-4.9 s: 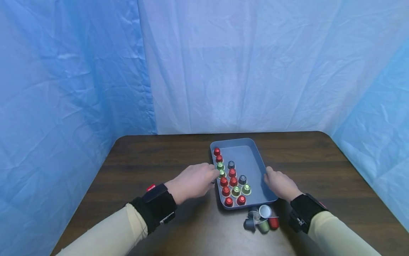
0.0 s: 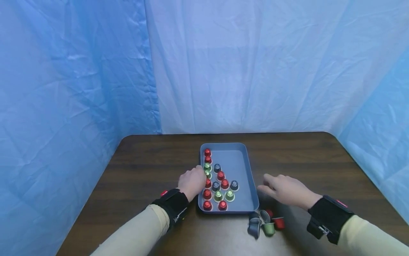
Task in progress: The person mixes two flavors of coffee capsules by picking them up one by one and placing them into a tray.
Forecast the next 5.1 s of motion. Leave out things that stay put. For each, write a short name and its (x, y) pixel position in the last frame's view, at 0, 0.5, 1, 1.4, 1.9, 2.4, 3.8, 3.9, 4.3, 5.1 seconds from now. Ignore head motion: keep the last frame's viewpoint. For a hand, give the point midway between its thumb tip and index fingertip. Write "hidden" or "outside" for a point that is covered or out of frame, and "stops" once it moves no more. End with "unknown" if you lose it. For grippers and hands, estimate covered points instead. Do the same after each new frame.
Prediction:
red coffee capsule: (279, 223) (279, 223) (279, 223) (279, 222) (279, 217) (279, 213) (256, 168) (251, 166) (236, 169) (230, 173)
right hand: (259, 190) (272, 215) (274, 224) (273, 224) (272, 222) (274, 214) (252, 173) (248, 172) (233, 173) (225, 175)

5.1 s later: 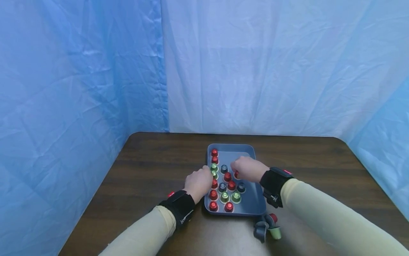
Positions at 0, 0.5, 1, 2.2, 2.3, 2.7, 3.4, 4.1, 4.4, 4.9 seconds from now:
green coffee capsule: (275, 233) (275, 233) (275, 233) (275, 233) (275, 233) (275, 233) hidden hidden hidden (281, 215)
right hand: (232, 176) (235, 178) (233, 173) (262, 192) (264, 197) (265, 212) (269, 226) (270, 225) (271, 224) (271, 219)

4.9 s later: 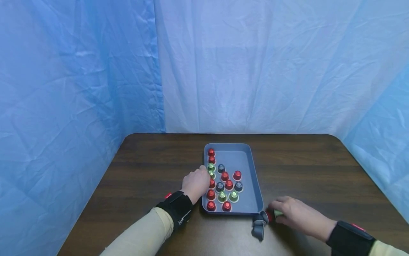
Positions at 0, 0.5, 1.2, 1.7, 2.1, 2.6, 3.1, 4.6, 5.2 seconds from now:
green coffee capsule: (278, 213) (279, 206) (279, 189) (278, 178) (274, 173) (262, 166) (242, 162) (233, 171) (234, 169)
right hand: (269, 217) (272, 208) (274, 193) (275, 184) (269, 177) (257, 169) (237, 167) (228, 171) (228, 166)

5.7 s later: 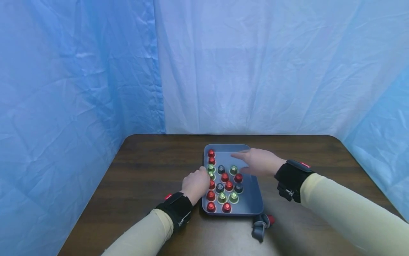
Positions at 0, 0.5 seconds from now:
right hand: (233, 164) (240, 169)

